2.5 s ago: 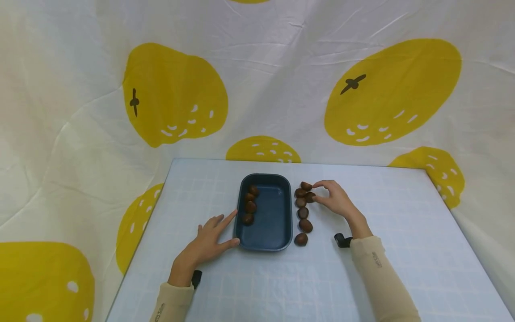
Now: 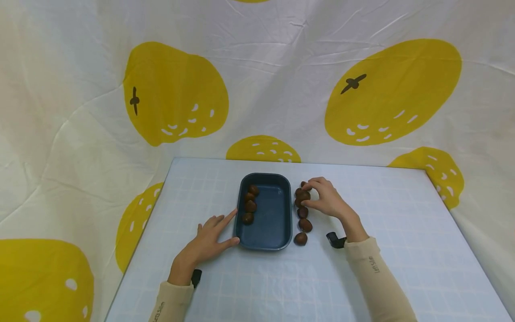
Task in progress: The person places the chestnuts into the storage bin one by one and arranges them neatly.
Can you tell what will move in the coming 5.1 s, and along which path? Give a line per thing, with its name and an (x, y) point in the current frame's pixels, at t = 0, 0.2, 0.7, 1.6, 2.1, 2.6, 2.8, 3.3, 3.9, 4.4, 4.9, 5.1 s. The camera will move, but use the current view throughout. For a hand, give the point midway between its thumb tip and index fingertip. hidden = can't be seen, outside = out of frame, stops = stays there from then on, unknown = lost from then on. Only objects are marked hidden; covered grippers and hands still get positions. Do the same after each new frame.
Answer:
brown chestnut: (304, 196) (298, 196) (279, 195) (250, 208) (247, 220) (248, 227) stops
right hand: (303, 198) (297, 199) (277, 198) (247, 211) (244, 223) (245, 230) (245, 230) (245, 222) (263, 197) (296, 183) (310, 181) (309, 183)

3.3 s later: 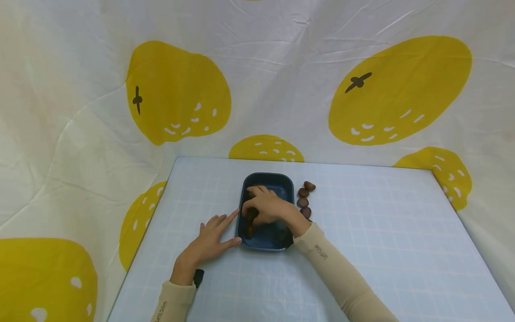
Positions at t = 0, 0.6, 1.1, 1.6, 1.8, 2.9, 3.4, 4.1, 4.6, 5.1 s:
brown chestnut: (310, 186) (310, 186) (310, 186) (310, 186) (310, 186) (309, 184) (309, 182) (288, 183) (268, 187) (251, 207)
right hand: (247, 222) (265, 197) (299, 183) (313, 181) (312, 183) (312, 187) (309, 185) (288, 186) (268, 191) (252, 211)

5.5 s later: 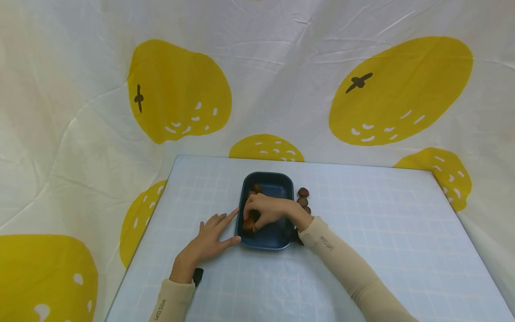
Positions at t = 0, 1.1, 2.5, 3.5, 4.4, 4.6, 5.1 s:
brown chestnut: (249, 224) (251, 238) stops
right hand: (248, 227) (247, 237) (286, 191) (308, 190) (305, 193) stops

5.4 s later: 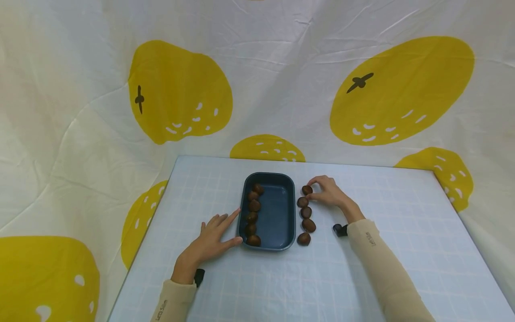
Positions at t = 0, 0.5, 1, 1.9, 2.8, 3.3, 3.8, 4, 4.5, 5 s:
brown chestnut: (307, 190) (306, 187) (299, 180) (275, 172) (268, 186) stops
right hand: (308, 193) (307, 189) (300, 183) (273, 175) (265, 189) (268, 190) (267, 182) (271, 176) (290, 177) (304, 192)

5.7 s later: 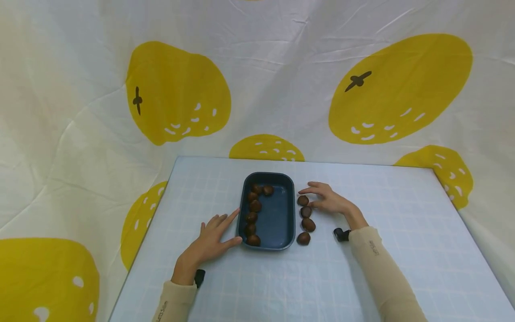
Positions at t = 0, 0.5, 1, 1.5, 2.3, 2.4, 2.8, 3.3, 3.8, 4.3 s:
brown chestnut: (303, 200) (303, 200) (303, 199) (305, 195) (297, 184) (294, 183) (279, 179) (267, 184) (265, 191) (263, 197)
right hand: (306, 201) (306, 201) (305, 202) (305, 197) (296, 187) (293, 187) (277, 181) (264, 186) (264, 193) (263, 199)

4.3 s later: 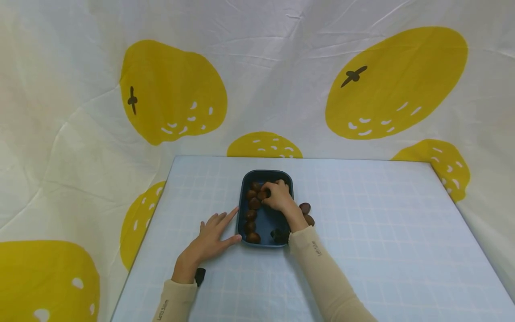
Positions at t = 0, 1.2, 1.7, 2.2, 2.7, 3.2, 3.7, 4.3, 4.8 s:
brown chestnut: (305, 207) (305, 207) (305, 207) (305, 207) (305, 207) (305, 207) (303, 207) (302, 202) (301, 193)
right hand: (261, 197) (275, 182) (293, 189) (304, 201) (306, 207) (306, 210) (306, 210) (302, 204) (300, 196)

